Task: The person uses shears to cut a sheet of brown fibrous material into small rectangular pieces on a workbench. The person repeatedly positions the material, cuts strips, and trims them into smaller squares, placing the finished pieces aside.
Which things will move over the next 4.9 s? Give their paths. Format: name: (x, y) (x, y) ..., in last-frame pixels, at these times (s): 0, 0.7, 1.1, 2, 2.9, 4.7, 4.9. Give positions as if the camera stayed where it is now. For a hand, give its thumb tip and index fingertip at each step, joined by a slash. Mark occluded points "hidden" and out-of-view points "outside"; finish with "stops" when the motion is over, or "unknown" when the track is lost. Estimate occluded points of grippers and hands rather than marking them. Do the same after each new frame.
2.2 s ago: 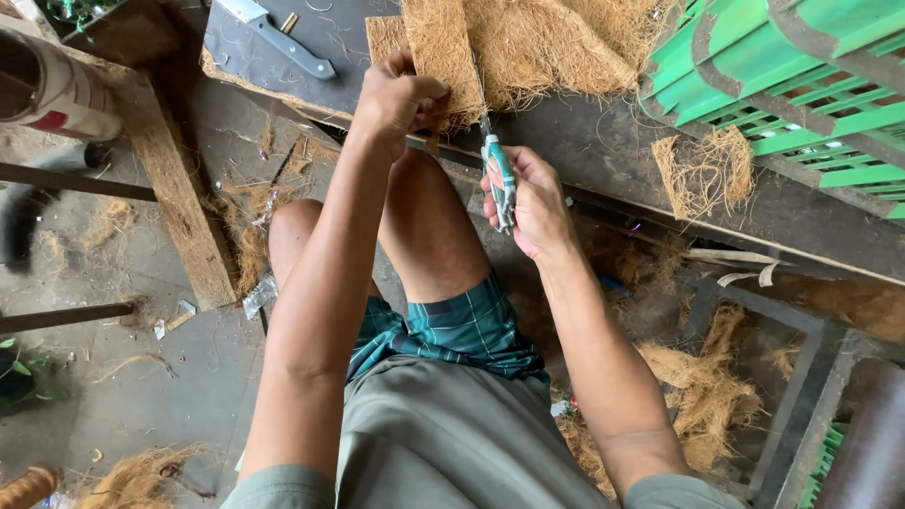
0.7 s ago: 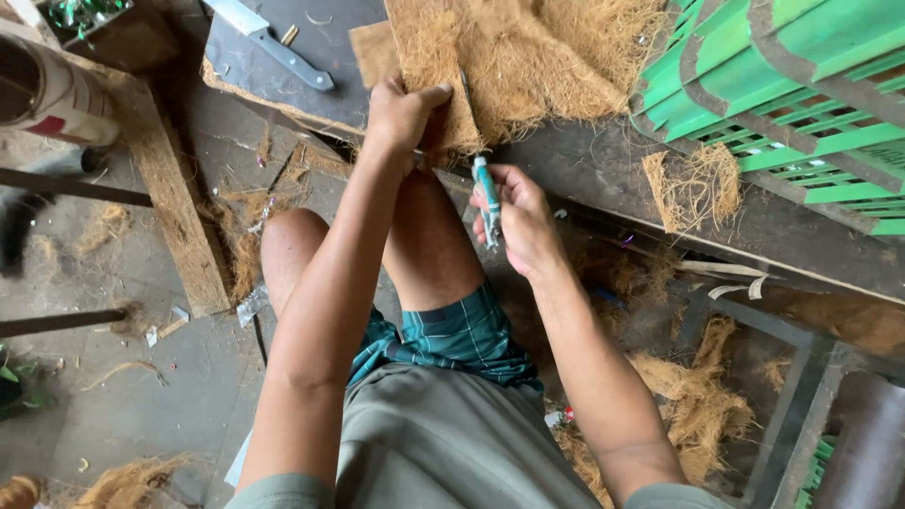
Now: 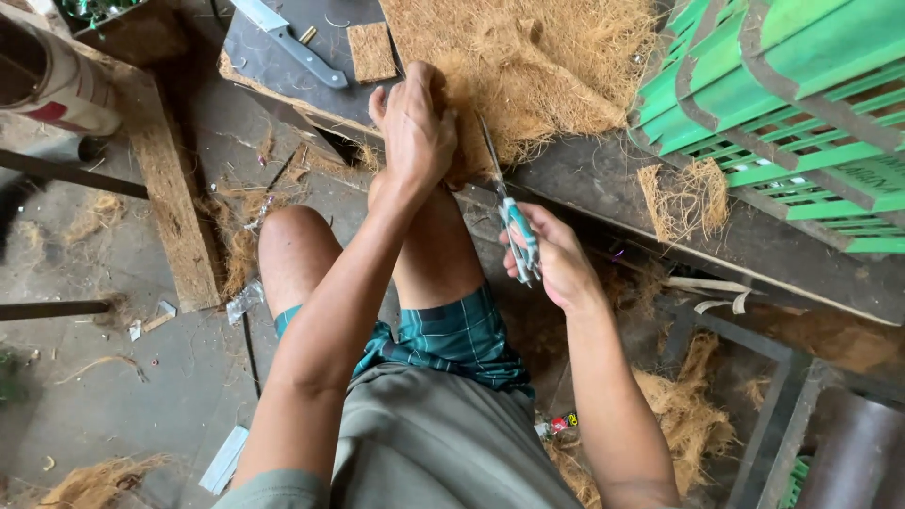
teal-handled shears: (505, 201) (522, 229) (525, 239) (506, 201) (600, 161) stops
large brown fiber sheet: (516, 73) (514, 37) (503, 42) (488, 30) (511, 45) (503, 35) (504, 45)
left hand: (438, 118)/(438, 91) outside outside (430, 79)/(395, 77) outside (411, 134)/(398, 112) (430, 148)/(433, 98)
right hand: (513, 232)/(506, 209) (531, 256)/(525, 235) (535, 270)/(527, 237) (500, 234)/(491, 207) (593, 177)/(610, 154) unknown

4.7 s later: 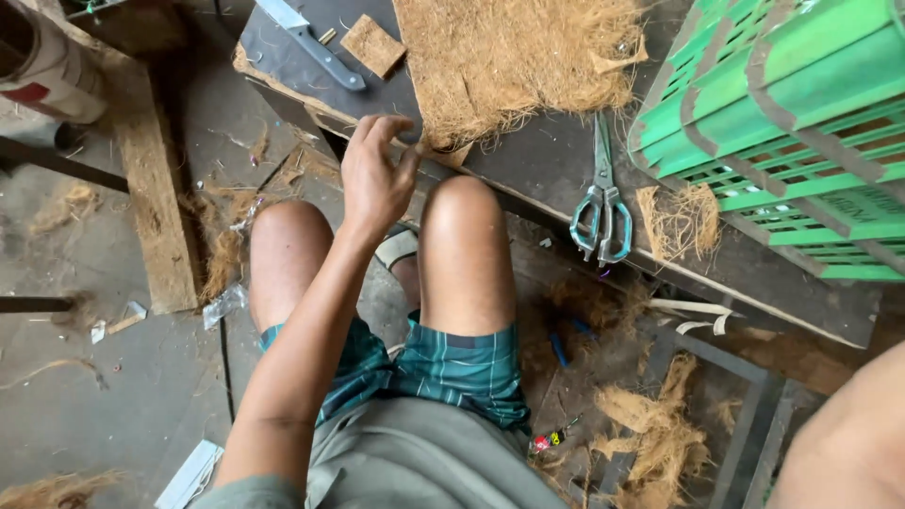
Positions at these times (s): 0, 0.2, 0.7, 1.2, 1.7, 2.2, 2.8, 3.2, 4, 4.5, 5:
teal-handled shears: (604, 187) (604, 187) (604, 187) (604, 187) (599, 192) (595, 210) (555, 269) (504, 299) (519, 310) (461, 268) (449, 240)
large brown fiber sheet: (516, 59) (516, 69) (505, 58) (480, 98) (503, 73) (596, 67) (603, 40) (523, 101) (471, 135) stops
left hand: (418, 148)/(408, 125) (434, 163)/(441, 114) (471, 149)/(459, 140) (455, 204)/(451, 200) (457, 99)/(416, 87) (594, 30)/outside (542, 22)/(533, 0) (456, 145)/(449, 108) (404, 195)/(393, 184) (398, 179)/(394, 183) (405, 182)/(400, 177)

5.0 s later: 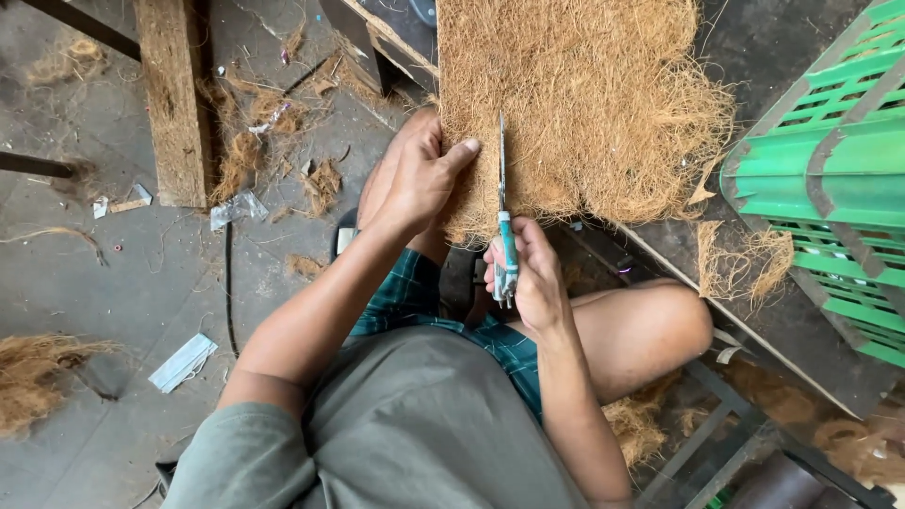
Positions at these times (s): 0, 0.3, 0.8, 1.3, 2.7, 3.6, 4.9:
large brown fiber sheet: (573, 110) (575, 110) (577, 111) (576, 111) (584, 121) (577, 128) (587, 144)
left hand: (477, 141)/(471, 133) (481, 137)/(475, 132) (489, 126)/(479, 106) (493, 138)/(479, 118) (493, 140)/(487, 118) (488, 142)/(478, 111) (489, 140)/(479, 132)
right hand: (496, 245)/(496, 231) (497, 246)/(498, 232) (505, 260)/(507, 244) (505, 252)/(507, 244) (511, 240)/(511, 211) stops

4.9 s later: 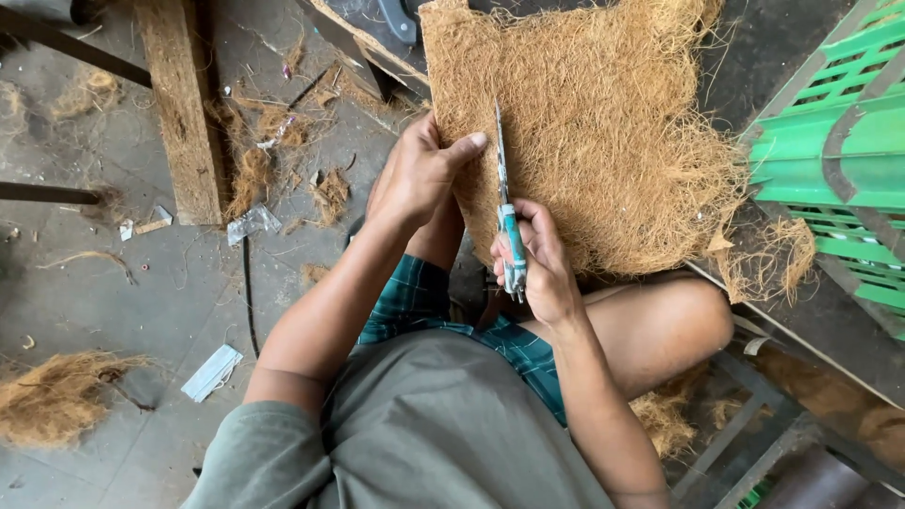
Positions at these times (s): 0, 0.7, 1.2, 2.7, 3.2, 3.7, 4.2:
teal-handled shears: (506, 206) (507, 208) (512, 196) (507, 192) (512, 166) (513, 158) (552, 112)
large brown fiber sheet: (580, 141) (585, 143) (594, 158) (592, 155) (600, 166) (603, 162) (619, 84)
left hand: (479, 145)/(469, 136) (490, 140)/(481, 130) (483, 133)/(477, 137) (476, 86)/(476, 91) (475, 100)/(475, 109) (479, 100)/(478, 109) (453, 92)/(456, 93)
right hand: (502, 241)/(504, 210) (501, 243)/(511, 212) (508, 234)/(513, 200) (502, 230)/(509, 197) (510, 208)/(510, 177) (512, 202)/(511, 170) (547, 147)/(546, 121)

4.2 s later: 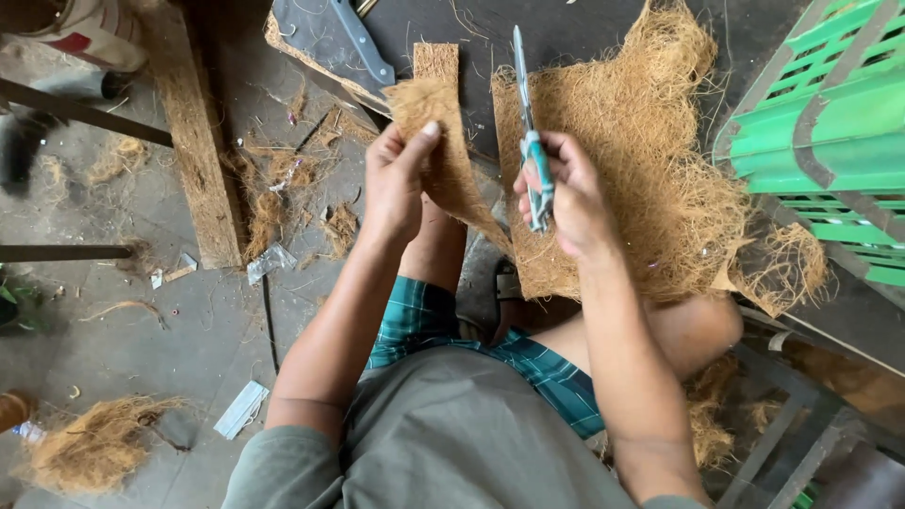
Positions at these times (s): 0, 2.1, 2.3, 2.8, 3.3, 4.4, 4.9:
teal-handled shears: (530, 134) (646, 25) stops
small brown fiber square: (436, 62) (436, 62) (450, 79) (433, 71) (430, 55) (522, 214) (534, 218)
long brown fiber strip: (445, 158) (789, 66) (737, 6) (666, 91) stops
frayed brown fiber strip: hidden hidden hidden outside outside (592, 172) (586, 177)
right hand: (528, 167)/(526, 144) outside (732, 34)/outside outside outside (532, 212)/(549, 191) (552, 211)/(564, 197)

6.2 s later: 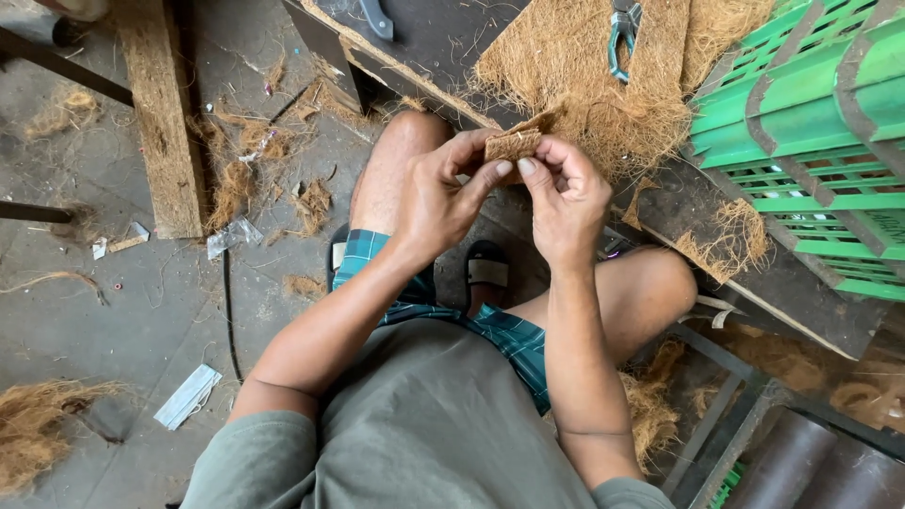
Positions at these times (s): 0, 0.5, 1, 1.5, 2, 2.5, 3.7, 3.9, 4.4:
teal-handled shears: (622, 21) (622, 21) (622, 21) (622, 21) (622, 21) (630, 13) (560, 164) (537, 189) (522, 179)
small brown fiber square: (513, 146) (506, 166) (467, 148) (478, 157) (470, 154) (424, 110) (435, 53) (450, 56) (474, 90)
frayed brown fiber strip: (594, 124) (625, 131) (542, 146) (548, 148) (542, 143) (481, 69) (487, 13) (509, 16) (545, 73)
left hand: (511, 162)/(511, 135) (516, 173)/(515, 156) (468, 145)/(470, 135) (476, 155)/(466, 157) (469, 153)/(461, 142) (429, 118)/(411, 109) (440, 58)/(439, 53) (455, 64)/(455, 47) (483, 97)/(481, 86)
right hand: (522, 155)/(533, 146) (527, 155)/(531, 133) (599, 194)/(585, 217) (496, 184)/(499, 200) (493, 183)/(496, 187) (639, 60)/(631, 25) (558, 191)/(553, 186) (536, 221)/(531, 211) (522, 217)/(517, 204)

